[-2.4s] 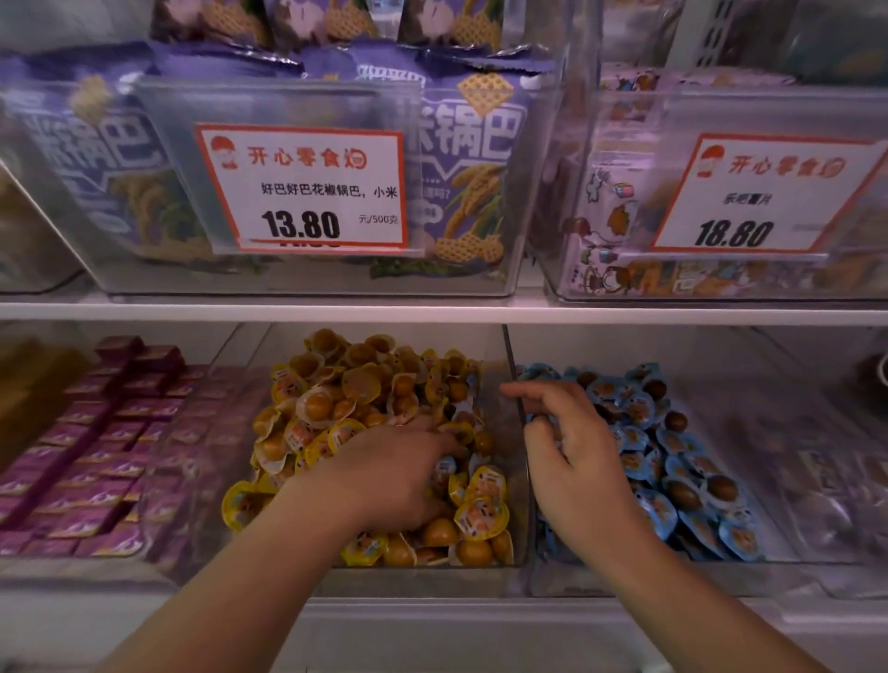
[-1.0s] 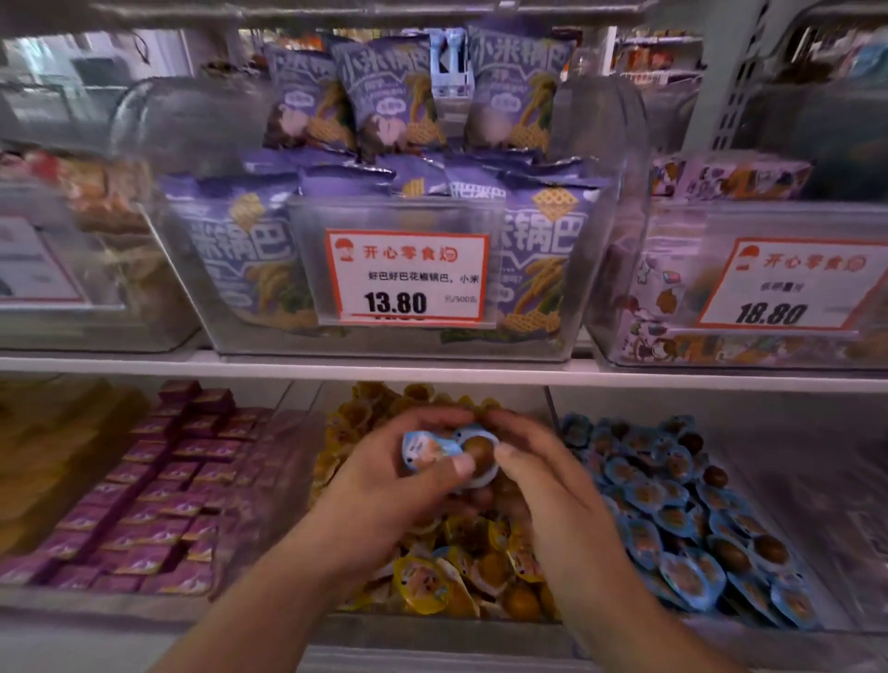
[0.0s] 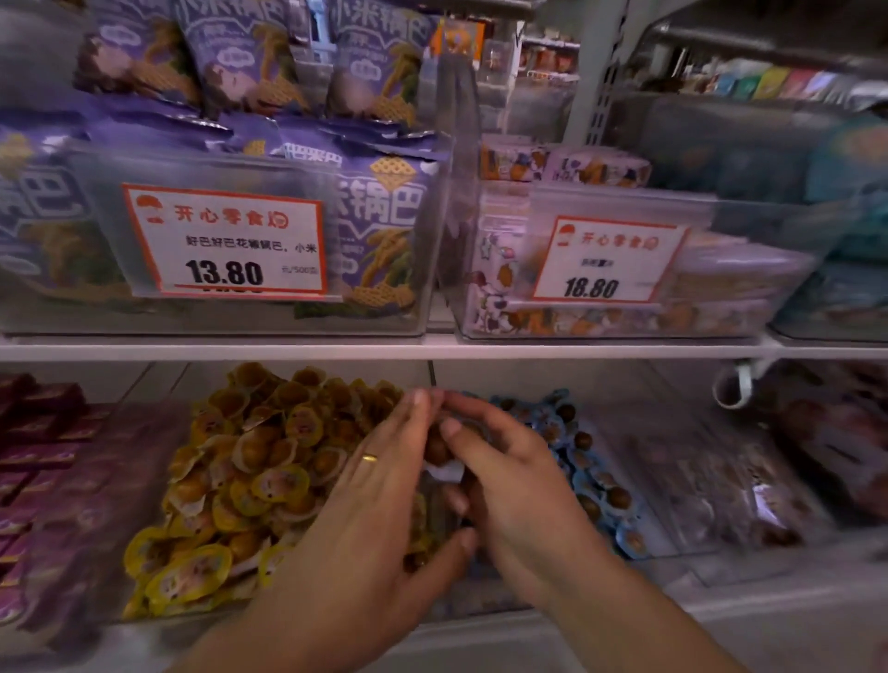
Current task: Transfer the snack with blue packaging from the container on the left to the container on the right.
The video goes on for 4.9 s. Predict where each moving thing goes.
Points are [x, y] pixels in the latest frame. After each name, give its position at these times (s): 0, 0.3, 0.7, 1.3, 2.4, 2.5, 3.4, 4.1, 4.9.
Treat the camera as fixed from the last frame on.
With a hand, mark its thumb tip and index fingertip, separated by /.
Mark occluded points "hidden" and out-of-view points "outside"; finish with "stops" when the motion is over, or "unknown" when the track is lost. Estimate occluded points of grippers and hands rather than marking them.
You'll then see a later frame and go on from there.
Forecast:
blue snack cup: [443, 454] [581, 428] hidden hidden hidden hidden hidden hidden hidden
blue snack cup: hidden hidden hidden hidden hidden hidden [373, 431] [499, 481] [490, 480]
blue snack cup: hidden hidden hidden [403, 565] [403, 565] [403, 565] [403, 565] [396, 546] [396, 531]
left hand: [474, 523]/[426, 389] [420, 515]/[427, 469] [424, 580]/[425, 468] [345, 443]/[341, 413] [374, 443]/[376, 421] [373, 414]/[363, 397] [365, 391]/[362, 427] [408, 570]/[412, 518] [398, 541]/[428, 515]
right hand: [440, 420]/[427, 401] [570, 429]/[560, 402] [408, 458]/[400, 428] [426, 436]/[402, 428] [434, 435]/[410, 430] [434, 434]/[411, 430] [468, 409]/[449, 398] [476, 441]/[465, 442] [468, 449]/[460, 448]

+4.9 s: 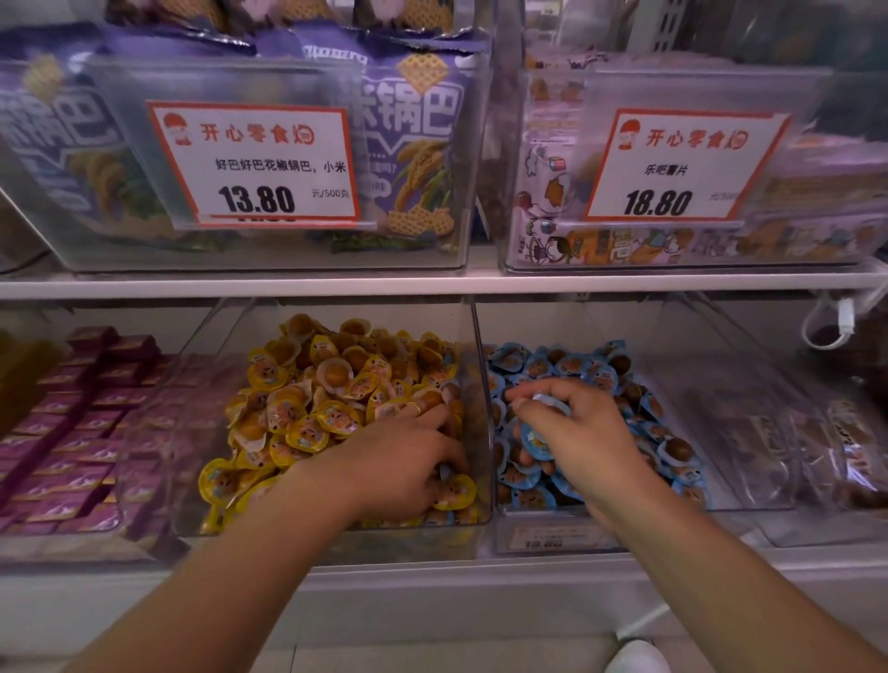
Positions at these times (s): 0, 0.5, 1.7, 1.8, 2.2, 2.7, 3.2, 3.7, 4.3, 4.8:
blue snack cup: [444, 475] [428, 438] hidden hidden hidden hidden hidden hidden hidden hidden
blue snack cup: hidden hidden hidden hidden [380, 447] [403, 446] [460, 404] [511, 382] [506, 385] [499, 381]
blue snack cup: hidden hidden [433, 513] [433, 513] [433, 513] [433, 513] [433, 513] [433, 513] [426, 505] [419, 498]
left hand: [446, 484]/[475, 461] [439, 442]/[432, 441] [447, 425]/[468, 428] [442, 485]/[453, 466] [367, 444]/[363, 434] [400, 455]/[409, 425] [441, 424]/[431, 396] [405, 433]/[444, 402] [455, 506]/[447, 517] [444, 541]/[414, 525]
right hand: [515, 396]/[507, 395] [514, 384]/[504, 384] [616, 336]/[604, 343] [612, 342]/[597, 346] [455, 416]/[441, 400] [460, 409]/[446, 401] [444, 405]/[442, 375] [495, 375]/[488, 363] [492, 375]/[483, 365] [485, 370]/[478, 362]

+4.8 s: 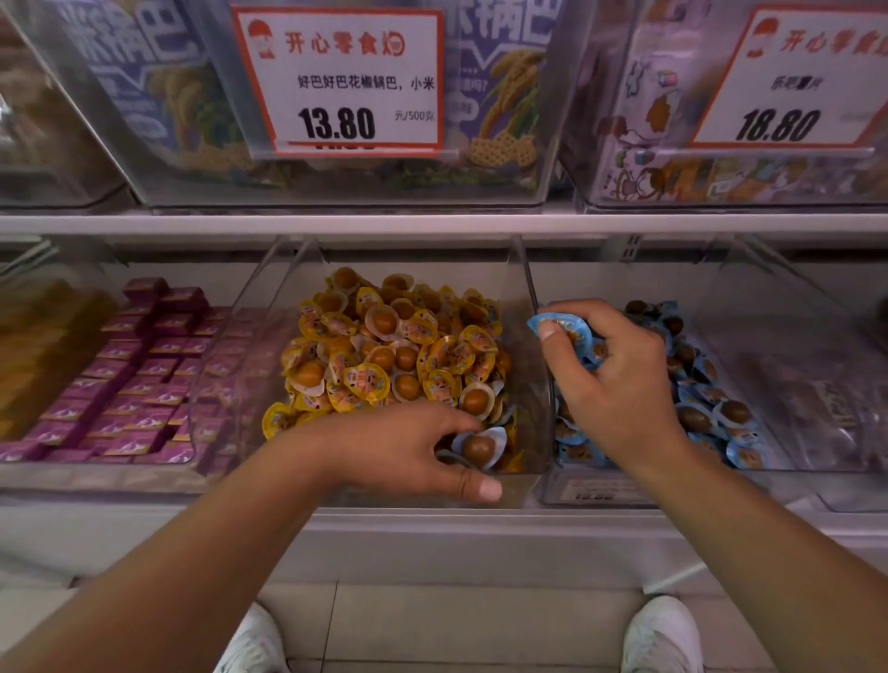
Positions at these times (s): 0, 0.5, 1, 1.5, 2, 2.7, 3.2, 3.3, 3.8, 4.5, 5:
blue snack cup: [562, 333] [551, 298] [427, 392] [472, 352] hidden hidden hidden hidden hidden hidden hidden
blue snack cup: [475, 447] [375, 306] [382, 302] hidden hidden hidden hidden hidden hidden hidden hidden
blue snack cup: hidden hidden hidden hidden hidden hidden hidden hidden hidden [376, 431] [407, 444]
left hand: [502, 488]/[469, 473] [384, 288]/[412, 311] [404, 286]/[425, 300] [479, 398]/[466, 295] [391, 361]/[427, 347] [329, 447]/[360, 434] [367, 438]/[384, 438] [367, 431]/[385, 429] [350, 419]/[388, 402] [375, 429]/[402, 413] [346, 421]/[383, 398]
right hand: [548, 321]/[540, 313] [538, 282]/[524, 278] [433, 327]/[396, 349] [446, 348]/[435, 325] [668, 384]/[655, 385] [407, 412]/[376, 429] [438, 428]/[441, 448] [405, 438]/[431, 448] [357, 443]/[371, 451] [359, 444]/[403, 470] [370, 450]/[377, 422]

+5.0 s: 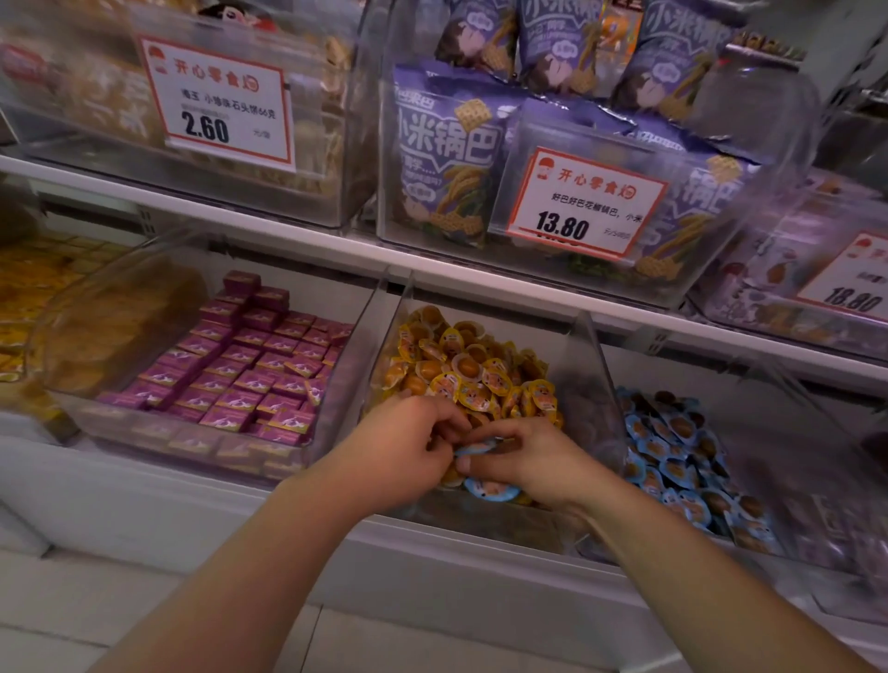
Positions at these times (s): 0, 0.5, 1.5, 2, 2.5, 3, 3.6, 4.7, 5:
blue snack cup: [486, 472] [518, 447] [499, 409] [488, 386] [433, 409] [401, 380] [414, 389] [424, 394] [444, 405]
blue snack cup: hidden [492, 481] [469, 480] [438, 380] [435, 370] hidden hidden hidden hidden
blue snack cup: hidden hidden hidden hidden hidden hidden hidden [486, 456] [506, 410]
left hand: [442, 440]/[475, 427] [534, 496]/[508, 435] [493, 511]/[487, 492] [459, 365]/[471, 353] [434, 355]/[462, 362] [420, 357]/[434, 337] [430, 366]/[443, 345] [439, 368]/[449, 348] [461, 384]/[470, 370]
right hand: [455, 470]/[457, 447] [500, 419]/[503, 421] [503, 490]/[504, 459] [491, 384]/[511, 391] [499, 389]/[473, 384] [516, 478]/[501, 493] [457, 468]/[461, 479] [480, 463]/[470, 465] [502, 419]/[492, 408]

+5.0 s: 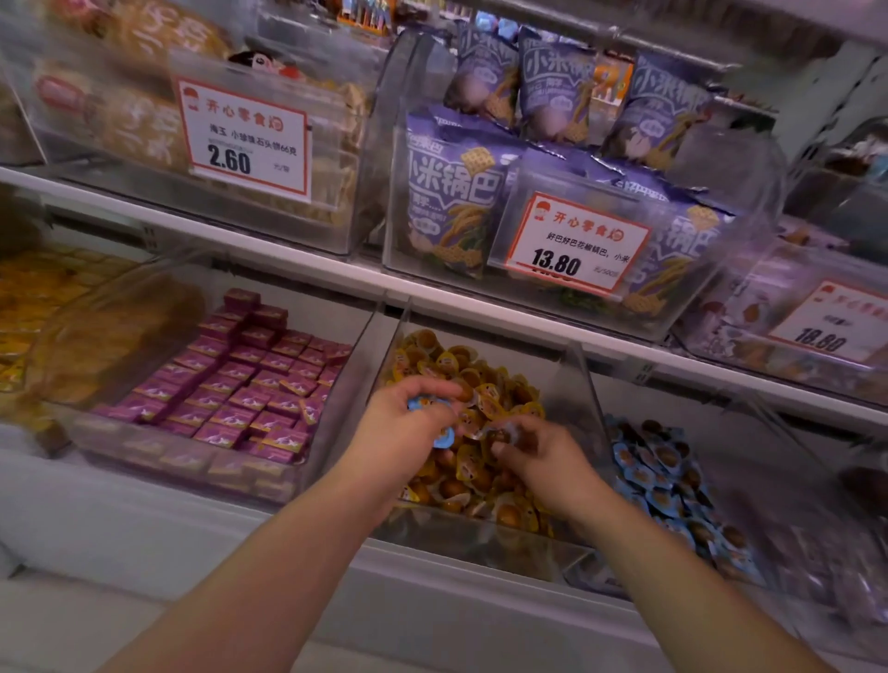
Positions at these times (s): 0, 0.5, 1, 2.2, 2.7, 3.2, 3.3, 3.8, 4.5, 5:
blue snack cup: [437, 427] [553, 450] [704, 447] hidden hidden hidden hidden hidden hidden hidden
bunch of blue snack cups: hidden hidden hidden hidden [372, 519] [372, 519] [372, 519] [365, 513] [460, 416] [511, 431]
left hand: [454, 407]/[463, 394] [581, 453]/[573, 385] [611, 466]/[616, 434] [378, 418]/[371, 368] [381, 419]/[372, 374] [379, 420]/[373, 375] [377, 421]/[372, 374] [382, 419]/[373, 372] [413, 402]/[426, 382] [486, 421]/[481, 396]
right hand: [493, 444]/[484, 432] [554, 400]/[524, 387] [713, 430]/[701, 421] [364, 490]/[369, 411] [452, 441]/[446, 392] [360, 473]/[367, 499] [348, 464]/[353, 485] [348, 479]/[343, 491] [445, 413]/[448, 399] [512, 396]/[483, 394]

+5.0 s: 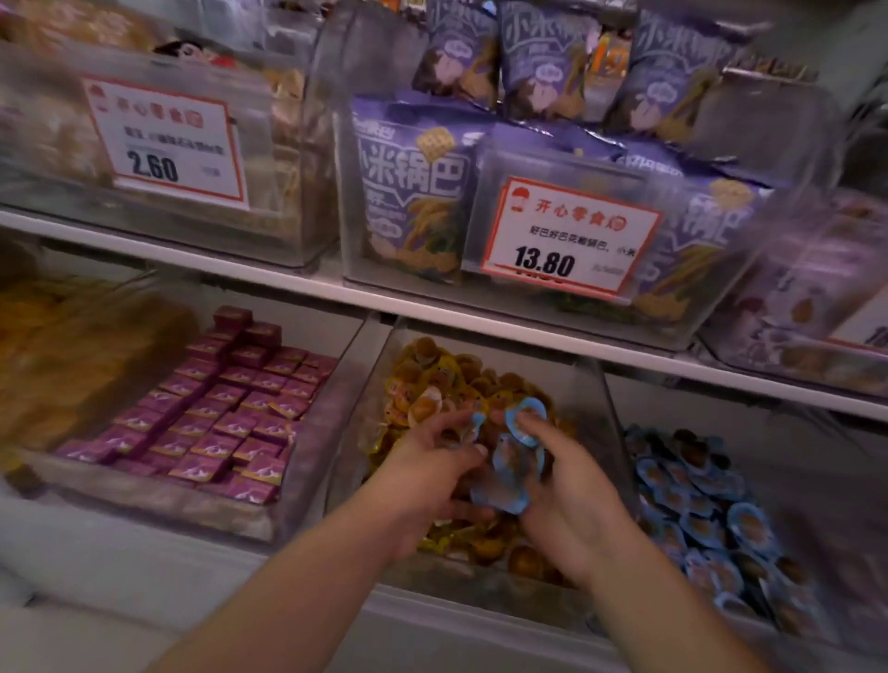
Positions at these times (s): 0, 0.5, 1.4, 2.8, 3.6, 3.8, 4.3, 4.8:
bunch of blue snack cups: [511, 458] [516, 445] [678, 463] hidden hidden hidden hidden hidden
blue snack cup: hidden hidden hidden [365, 489] [408, 444] [421, 431] [457, 393] [301, 404]
left hand: [486, 444]/[480, 414] [480, 420]/[467, 414] [660, 507]/[646, 469] [307, 444]/[338, 423] [354, 454]/[371, 418] [353, 455]/[370, 419] [398, 386]/[416, 384] [306, 372]/[327, 367]
right hand: [512, 415]/[481, 413] [529, 413]/[501, 408] [656, 422]/[627, 415] [413, 478]/[398, 465] [370, 488]/[361, 475] [377, 492]/[375, 486] [459, 396]/[451, 399] [416, 420]/[393, 398]

